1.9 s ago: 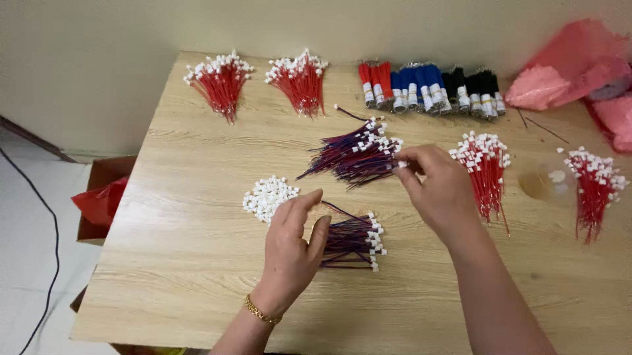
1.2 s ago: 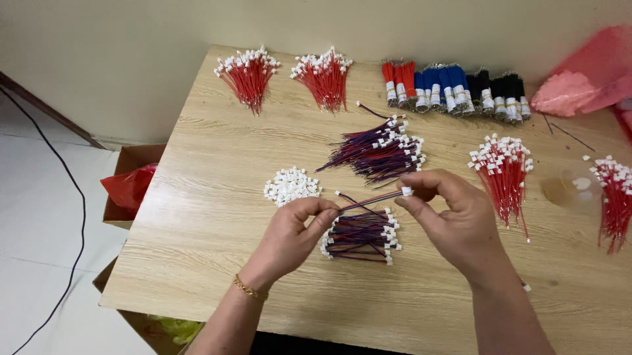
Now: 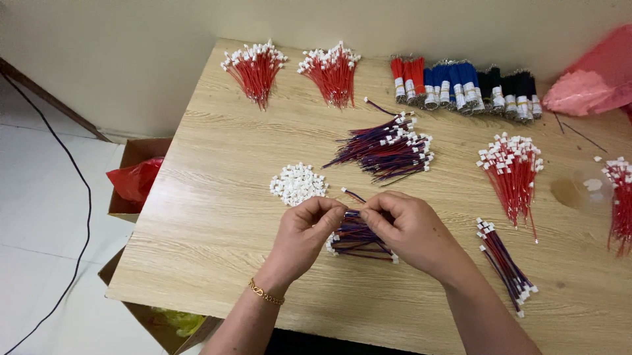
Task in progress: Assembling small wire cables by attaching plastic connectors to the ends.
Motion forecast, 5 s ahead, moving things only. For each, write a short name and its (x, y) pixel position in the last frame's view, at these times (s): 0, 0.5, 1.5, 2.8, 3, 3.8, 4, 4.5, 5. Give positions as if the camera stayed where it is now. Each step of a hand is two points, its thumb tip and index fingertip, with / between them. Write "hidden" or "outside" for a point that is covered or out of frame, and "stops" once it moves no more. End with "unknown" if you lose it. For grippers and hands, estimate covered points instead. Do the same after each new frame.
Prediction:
small white plastic connector: hidden hidden hidden hidden hidden (335, 195) (341, 212) (342, 218) (343, 219)
left hand: (343, 210)/(345, 209) (340, 206)/(343, 202) (342, 208)/(343, 203) (336, 213)/(341, 220) (316, 189)/(317, 178) (333, 198)/(337, 188) (340, 216)/(340, 204) (340, 220)/(344, 212) (340, 220)/(344, 212)
right hand: (365, 213)/(362, 217) (366, 209)/(363, 213) (355, 212)/(347, 210) (353, 222)/(351, 221) (363, 221)/(361, 221) (362, 211)/(359, 214) (358, 222)/(358, 223) stops

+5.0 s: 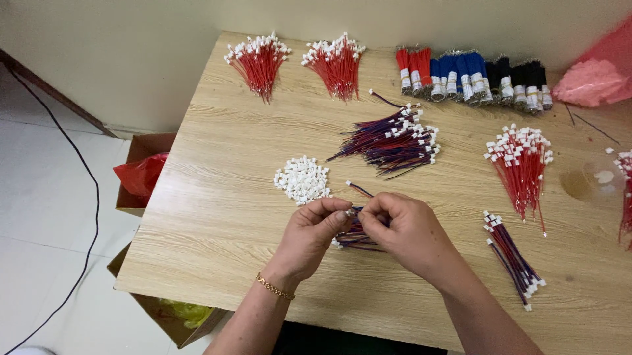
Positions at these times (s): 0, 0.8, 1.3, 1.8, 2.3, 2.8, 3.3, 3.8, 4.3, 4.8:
red and blue wire cable: (357, 210) (357, 211) (353, 211) (355, 208) (357, 207) (377, 208) (375, 207) hidden hidden hidden
bunch of purple cables with connectors on both ends: (357, 234) (357, 234) (357, 234) (357, 234) (357, 234) (357, 234) (357, 234) (357, 234) (357, 234) (365, 224)
red and blue wire cable: hidden hidden hidden hidden hidden hidden (419, 161) (433, 141) (383, 197) (332, 193)
left hand: (345, 213)/(349, 205) (351, 217)/(354, 210) (340, 205)/(343, 199) (343, 208)/(348, 202) (350, 208)/(353, 201) (345, 211)/(349, 207) (345, 208)/(348, 199) (353, 198)/(341, 169) (377, 204)/(387, 196) (316, 208)/(323, 210)
right hand: (361, 218)/(365, 220) (358, 217)/(359, 223) (353, 215)/(349, 212) (359, 212)/(362, 212) (358, 210)/(363, 211) (438, 164)/(441, 165) (443, 161)/(445, 156) (455, 140)/(457, 129) (390, 199)/(388, 184) (355, 247)/(362, 199)

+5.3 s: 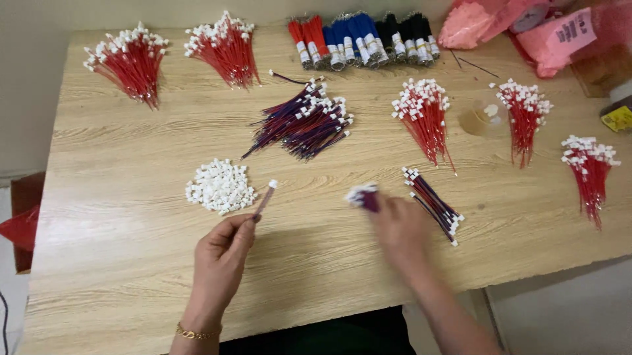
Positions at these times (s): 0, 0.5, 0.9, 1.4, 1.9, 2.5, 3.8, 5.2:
bunch of purple cables with connectors on both ends: (371, 201) (409, 210) stops
red and blue wire cable: (264, 202) (303, 213) (302, 207) (284, 229) (285, 219) (276, 219) (290, 214) (279, 217)
left hand: (251, 225)/(258, 221) (286, 226)/(293, 224) (270, 226)/(276, 227) (280, 232)/(281, 234) (274, 225)/(277, 218) (266, 224)/(268, 220) (250, 202)/(249, 195) (262, 213)/(270, 205)
right hand: (372, 211)/(378, 195) (309, 203)/(307, 209) (322, 195)/(336, 182) (289, 231)/(288, 229) (293, 223)/(295, 225) (283, 221)/(276, 214) (295, 219)/(294, 222) (280, 222)/(285, 226)

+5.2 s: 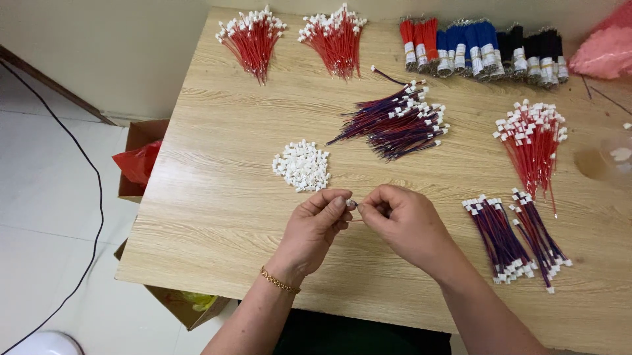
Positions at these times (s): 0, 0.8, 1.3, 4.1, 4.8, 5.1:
red and blue wire cable: (358, 207) (355, 206) (356, 201) (357, 228) stops
red and blue wire cable: hidden hidden hidden (425, 149) (400, 165) (392, 173)
left hand: (342, 198)/(349, 194) (347, 201)/(350, 196) (339, 195)/(345, 192) (337, 224)/(332, 204) (390, 185)/(399, 156) (384, 182)/(392, 178)
right hand: (362, 211)/(365, 216) (360, 208)/(359, 209) (356, 207)/(358, 210) (438, 151)/(442, 146) (411, 163)/(416, 150) (403, 169)/(407, 169)

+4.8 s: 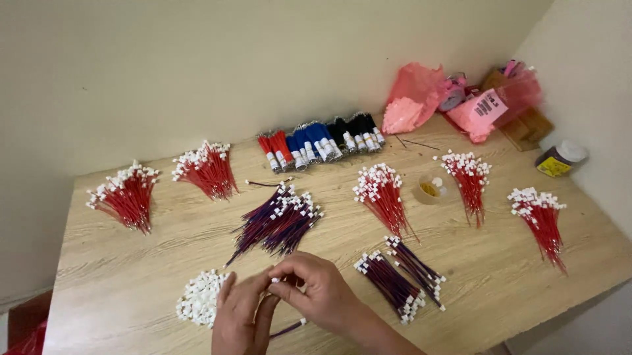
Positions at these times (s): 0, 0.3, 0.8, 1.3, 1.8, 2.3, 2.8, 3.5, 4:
red and blue wire cable: (271, 284) (266, 294) (261, 282) (231, 308) (233, 304) (231, 301) (232, 305) (224, 317) (253, 300)
left hand: (276, 297)/(272, 271) (266, 302)/(273, 292) (233, 312)/(238, 312) (226, 313)/(230, 310) (222, 311)/(228, 305) (224, 306)/(228, 303) (225, 308)/(228, 307) (216, 320)/(217, 314) (229, 320)/(229, 313)
right hand: (270, 287)/(270, 276) (268, 294)/(272, 290) (287, 258)/(291, 247) (232, 306)/(232, 301) (244, 304)/(245, 306) (238, 300)/(240, 305) (236, 306)/(241, 310) (228, 316)/(230, 314) (256, 303)/(259, 302)

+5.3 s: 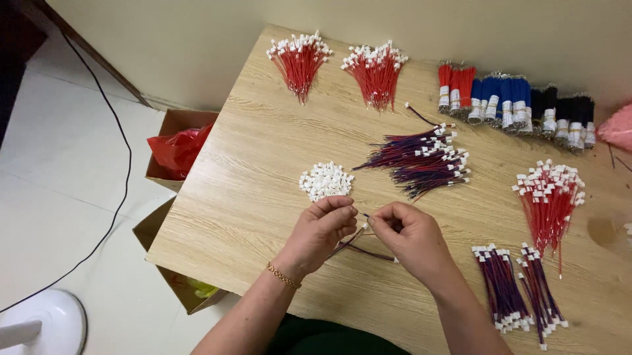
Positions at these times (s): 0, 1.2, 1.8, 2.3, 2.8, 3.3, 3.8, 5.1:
small white plastic connector: (353, 209) (352, 217) (355, 218) (360, 222) stops
left hand: (350, 211)/(351, 203) (350, 222)/(354, 211) (351, 223)/(356, 212) (356, 224)/(359, 213) (354, 221)/(359, 211) (353, 220)/(359, 212) (352, 220)/(357, 212) (357, 222)/(361, 216)

